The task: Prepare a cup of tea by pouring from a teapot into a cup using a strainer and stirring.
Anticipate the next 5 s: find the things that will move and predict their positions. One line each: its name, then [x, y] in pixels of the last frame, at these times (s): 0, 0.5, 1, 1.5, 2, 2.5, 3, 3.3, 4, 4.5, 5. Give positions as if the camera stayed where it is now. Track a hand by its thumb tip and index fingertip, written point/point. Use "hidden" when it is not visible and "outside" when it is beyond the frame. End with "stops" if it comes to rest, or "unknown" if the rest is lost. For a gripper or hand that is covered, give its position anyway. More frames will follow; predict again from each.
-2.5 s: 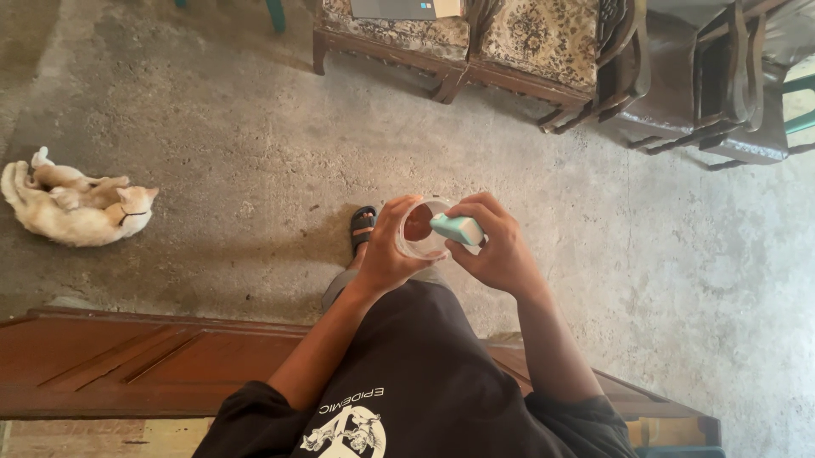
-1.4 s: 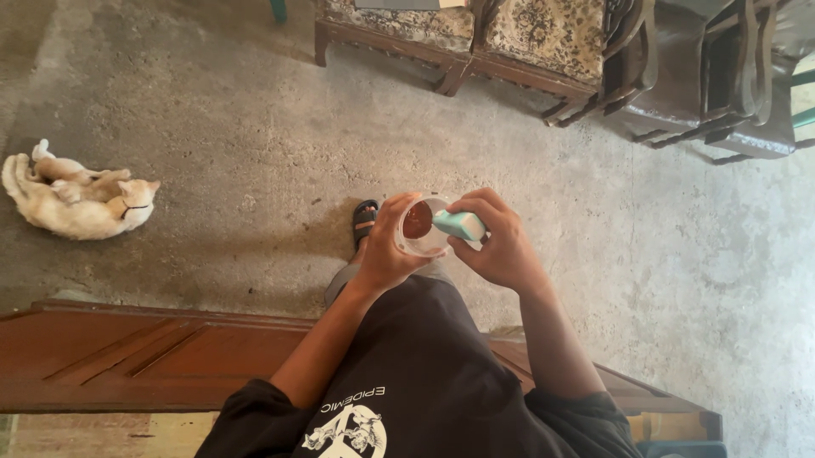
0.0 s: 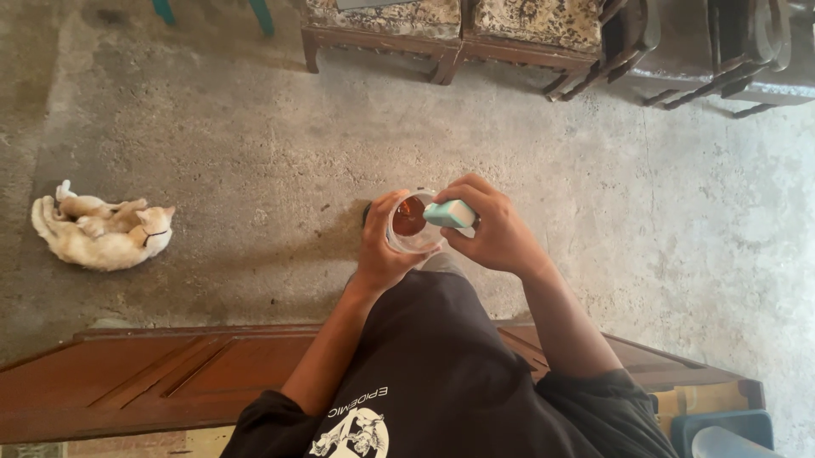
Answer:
clear plastic cup: [414, 221] [415, 222] [454, 168] [520, 96] [524, 90] [517, 102] [477, 168] [451, 217] [399, 266] [389, 246] [383, 248]
mint green handheld frother: [448, 214] [451, 214] [505, 125] outside outside outside [554, 145] [505, 222] [441, 277] [433, 260] [422, 259]
left hand: [439, 247]/[404, 191] [441, 246]/[405, 191] [464, 197]/[474, 116] [514, 56]/outside [494, 8]/outside [490, 54]/[584, 17] [497, 217]/[492, 121] [472, 254]/[455, 177] [415, 294]/[401, 233] [405, 275]/[386, 213] [400, 274]/[380, 217]
right hand: [444, 230]/[437, 201] [449, 229]/[441, 200] [491, 151]/[499, 115] outside outside outside [543, 170]/[549, 123] [486, 231]/[508, 200] [425, 291]/[444, 258] [417, 276]/[434, 243] [407, 276]/[422, 243]

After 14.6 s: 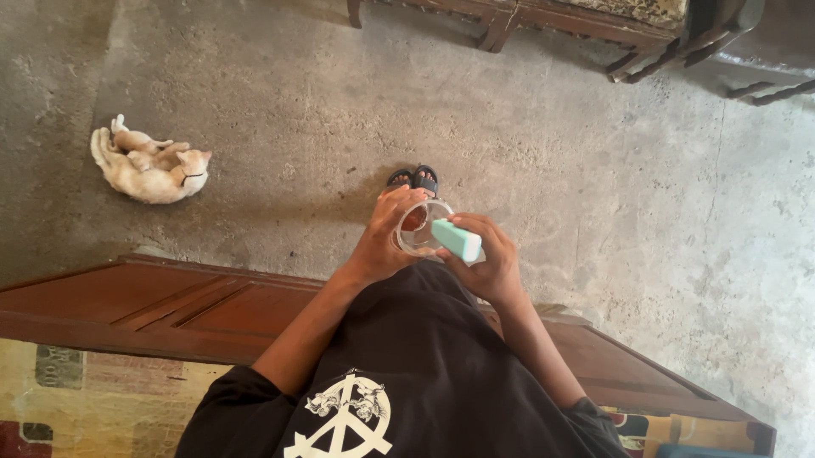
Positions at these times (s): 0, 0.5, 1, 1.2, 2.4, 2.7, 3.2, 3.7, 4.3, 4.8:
clear plastic cup: [420, 224] [412, 213] stops
mint green handheld frother: [455, 239] [468, 224] [469, 220] stops
left hand: [436, 253]/[425, 198] [428, 240]/[419, 190] [427, 233]/[414, 183] stops
right hand: [438, 250]/[455, 221] [459, 232]/[478, 207] [463, 228]/[477, 205] [464, 227]/[479, 203] stops

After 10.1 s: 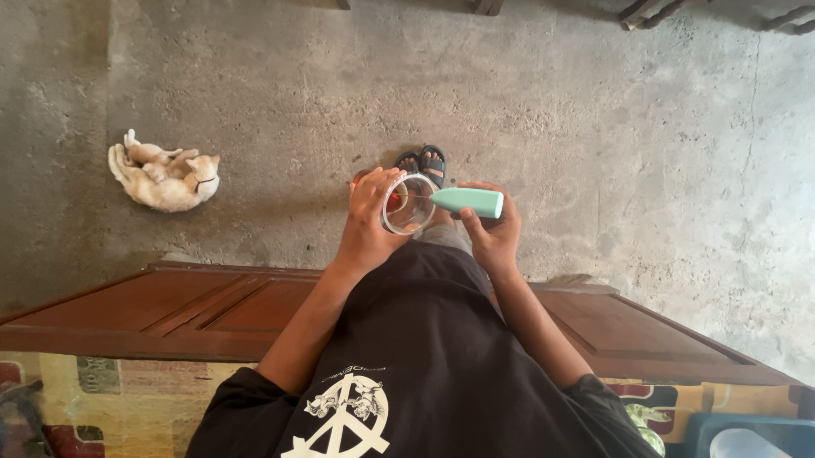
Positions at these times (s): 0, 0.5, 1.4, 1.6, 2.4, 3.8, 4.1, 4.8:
mint green handheld frother: [466, 201] [467, 201] [467, 200] [466, 201] [468, 201] [469, 203] [469, 204] [443, 214]
right hand: [465, 208]/[474, 185] [466, 208]/[475, 185] [466, 207]/[476, 184] [466, 207]/[476, 184] [467, 207]/[477, 184] [464, 211]/[480, 188] [460, 216]/[478, 190] [425, 226]/[446, 195]

